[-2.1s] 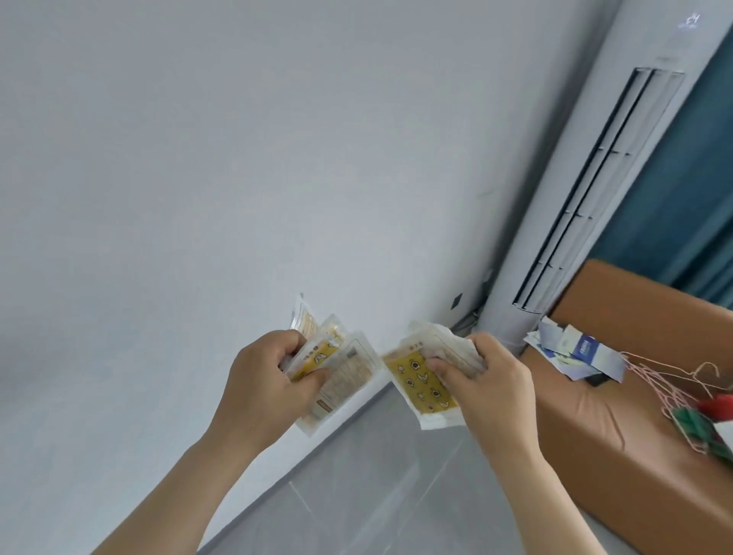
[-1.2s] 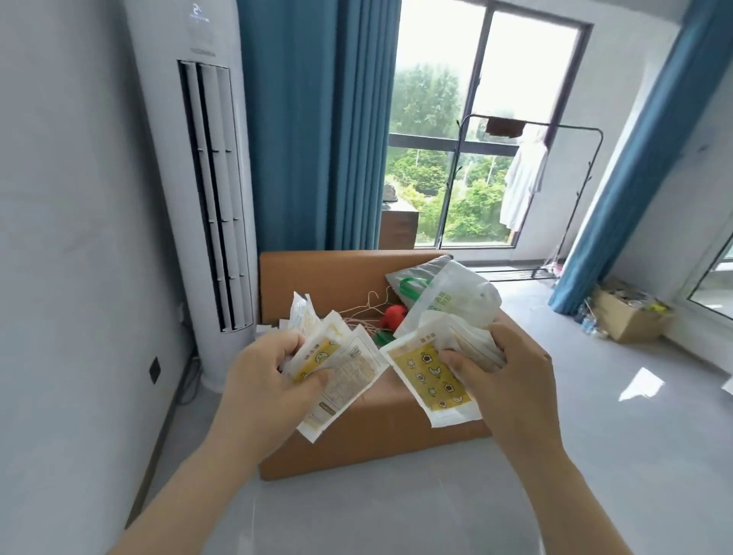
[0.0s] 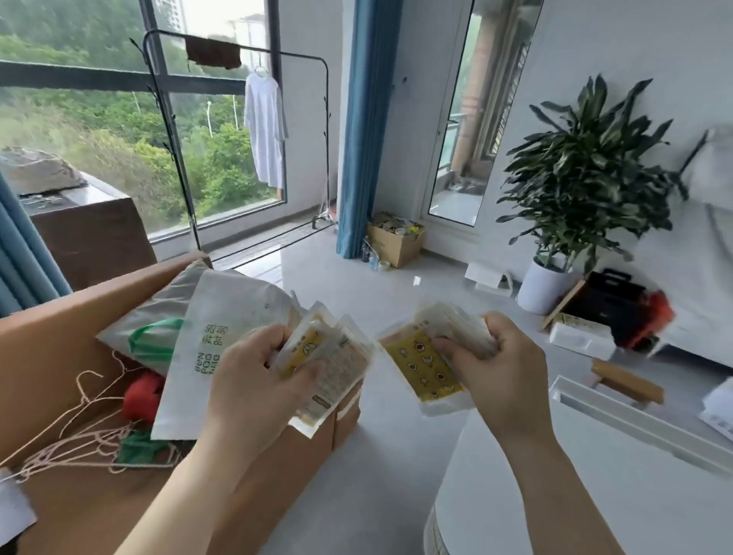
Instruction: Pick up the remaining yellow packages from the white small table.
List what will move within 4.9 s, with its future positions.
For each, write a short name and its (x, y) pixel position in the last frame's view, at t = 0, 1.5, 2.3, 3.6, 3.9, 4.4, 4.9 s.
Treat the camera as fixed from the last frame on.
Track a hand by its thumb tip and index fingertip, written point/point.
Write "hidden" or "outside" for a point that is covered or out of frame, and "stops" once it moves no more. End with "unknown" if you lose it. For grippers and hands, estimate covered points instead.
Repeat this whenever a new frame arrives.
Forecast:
bunch of yellow packages: (323, 364) (474, 204) (526, 199) (636, 235) (669, 242) (708, 268) (730, 316)
bunch of yellow packages: (433, 359) (505, 240) (548, 241) (630, 285) (647, 293) (669, 309) (674, 344)
left hand: (313, 363)/(296, 361) (463, 231)/(456, 224) (518, 222)/(516, 219) (628, 260)/(626, 257) (659, 269)/(657, 262) (691, 296)/(693, 289) (708, 339)/(712, 336)
right hand: (437, 339)/(478, 353) (509, 237)/(524, 238) (552, 237)/(561, 239) (642, 287)/(641, 287) (659, 295)/(657, 297) (677, 318)/(674, 310) (682, 351)/(674, 349)

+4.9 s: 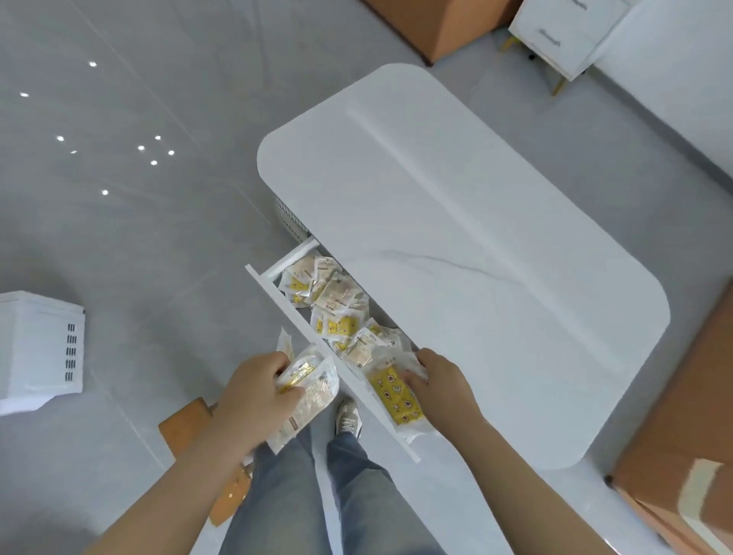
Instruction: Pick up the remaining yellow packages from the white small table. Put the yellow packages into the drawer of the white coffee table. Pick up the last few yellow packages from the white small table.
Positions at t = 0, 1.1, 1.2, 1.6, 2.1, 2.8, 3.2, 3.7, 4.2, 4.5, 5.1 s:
bunch of yellow packages: (305, 387) (346, 294) (347, 295) (346, 301) (346, 293) (346, 293) hidden hidden hidden hidden hidden
bunch of yellow packages: (399, 391) (379, 350) (379, 349) (373, 342) (374, 326) (379, 334) (379, 334) hidden hidden hidden hidden
left hand: (298, 385)/(286, 388) (337, 306)/(333, 306) (340, 309)/(335, 309) (337, 319)/(334, 308) (334, 320)/(332, 311) (365, 314)/(371, 304) (480, 310)/(495, 298) unknown
right hand: (405, 368)/(416, 377) (388, 346)/(389, 350) (386, 346)/(387, 350) (380, 343)/(380, 343) (375, 339)/(387, 330) (401, 345)/(405, 327) (539, 359)/(551, 328) outside unknown

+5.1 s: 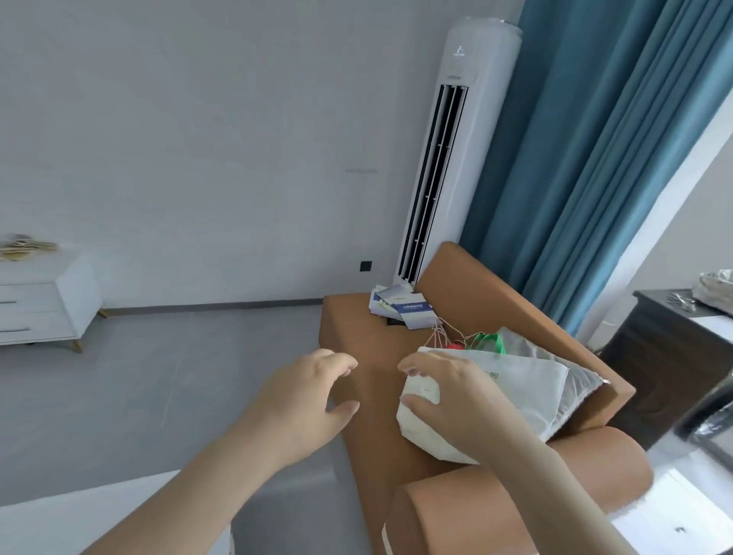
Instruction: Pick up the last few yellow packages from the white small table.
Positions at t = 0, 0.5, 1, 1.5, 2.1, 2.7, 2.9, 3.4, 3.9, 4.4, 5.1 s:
left hand: (361, 393)/(363, 357) (321, 274)/(317, 256) (241, 203)/(236, 190) (199, 173)/(193, 164) (107, 156)/(100, 147) (29, 154)/(22, 148) (13, 158)/(5, 152) outside outside outside (18, 245)/(23, 232)
right hand: (402, 394)/(396, 367) (354, 272)/(345, 258) (267, 202)/(260, 193) (213, 168)/(206, 161) (121, 155)/(115, 149) (57, 155)/(50, 151) (44, 156)/(38, 153) (9, 173)/(7, 171) (21, 186)/(22, 187) (35, 211)/(37, 213) (43, 242)/(46, 239)

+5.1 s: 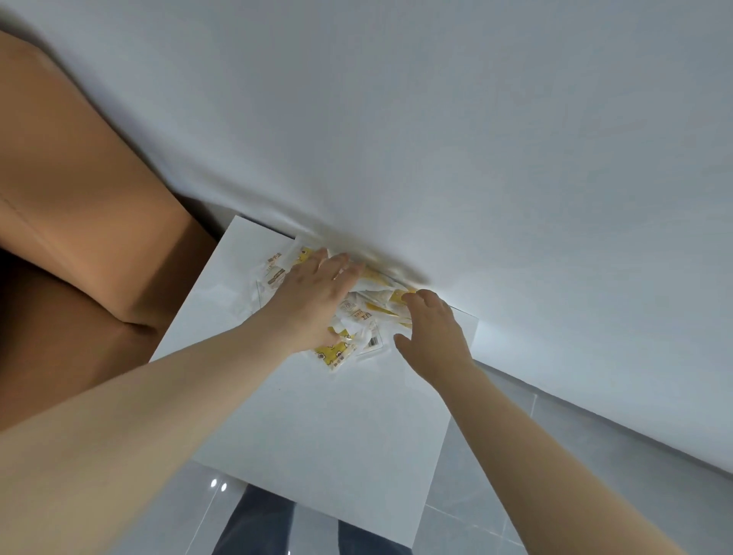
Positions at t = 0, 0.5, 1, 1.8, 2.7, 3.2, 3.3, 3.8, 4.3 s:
bunch of yellow packages: (326, 286) (333, 290) (339, 290) (294, 409) hidden hidden hidden hidden hidden
bunch of yellow packages: (387, 303) (380, 301) (397, 301) (471, 386) hidden hidden hidden hidden hidden
left hand: (340, 337)/(358, 263) (340, 298)/(360, 260) (345, 262)/(364, 244) (254, 354)/(263, 394) unknown
right hand: (403, 331)/(405, 298) (397, 314)/(395, 297) (412, 314)/(408, 299) (503, 428)/(478, 424) unknown

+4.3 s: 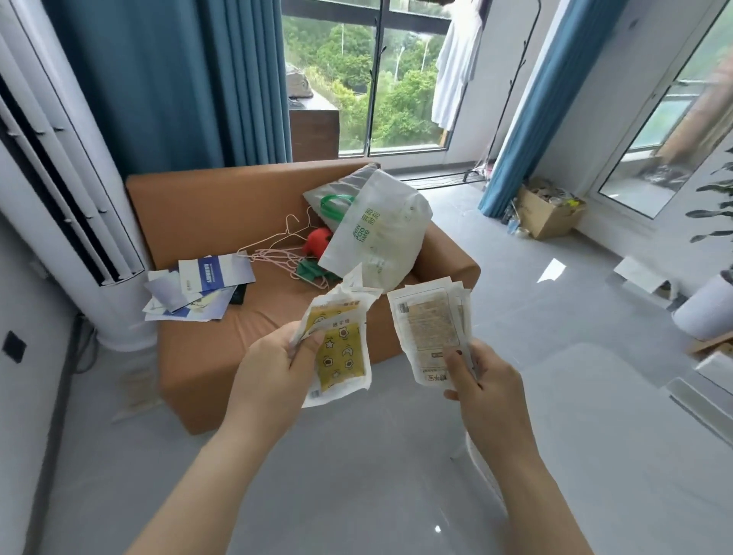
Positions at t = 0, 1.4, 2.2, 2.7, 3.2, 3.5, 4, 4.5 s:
bunch of yellow packages: (337, 341) (521, 188) (597, 170) (672, 186) (731, 202) outside outside outside
bunch of yellow packages: (432, 331) (563, 206) (621, 191) (697, 209) outside outside outside outside
left hand: (316, 330)/(335, 330) (513, 181)/(519, 186) (590, 166)/(588, 170) (668, 181)/(664, 182) (730, 198)/(720, 197) outside outside outside
right hand: (452, 350)/(438, 336) (569, 211)/(563, 216) (624, 195)/(619, 199) (701, 213)/(695, 215) outside outside outside outside

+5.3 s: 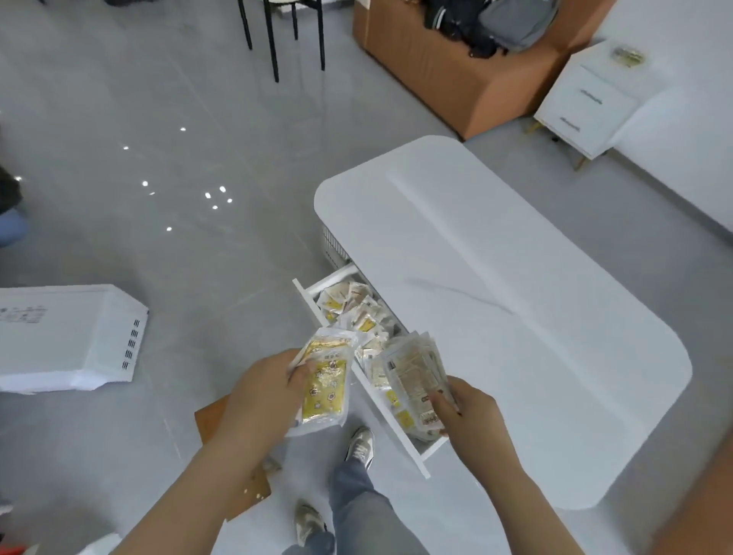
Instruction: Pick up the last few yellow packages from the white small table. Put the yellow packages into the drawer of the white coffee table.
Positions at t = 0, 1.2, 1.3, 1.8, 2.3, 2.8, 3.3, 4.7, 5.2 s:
bunch of yellow packages: (324, 381) (367, 322) (366, 326) (375, 325) (382, 336) (384, 345) (380, 334) hidden hidden
bunch of yellow packages: (415, 380) (415, 362) (413, 362) (406, 368) (402, 371) (401, 383) (411, 389) (482, 412) hidden
left hand: (310, 352)/(315, 367) (367, 308)/(358, 316) (366, 311)/(358, 320) (366, 323)/(370, 316) (372, 340)/(375, 337) (375, 337)/(371, 339) (376, 332)/(376, 323) (637, 332)/(653, 324) unknown
right hand: (434, 391)/(437, 401) (422, 370)/(422, 379) (419, 372)/(419, 381) (410, 377)/(409, 384) (409, 375)/(408, 381) (410, 385)/(409, 388) (426, 398)/(425, 393) outside unknown

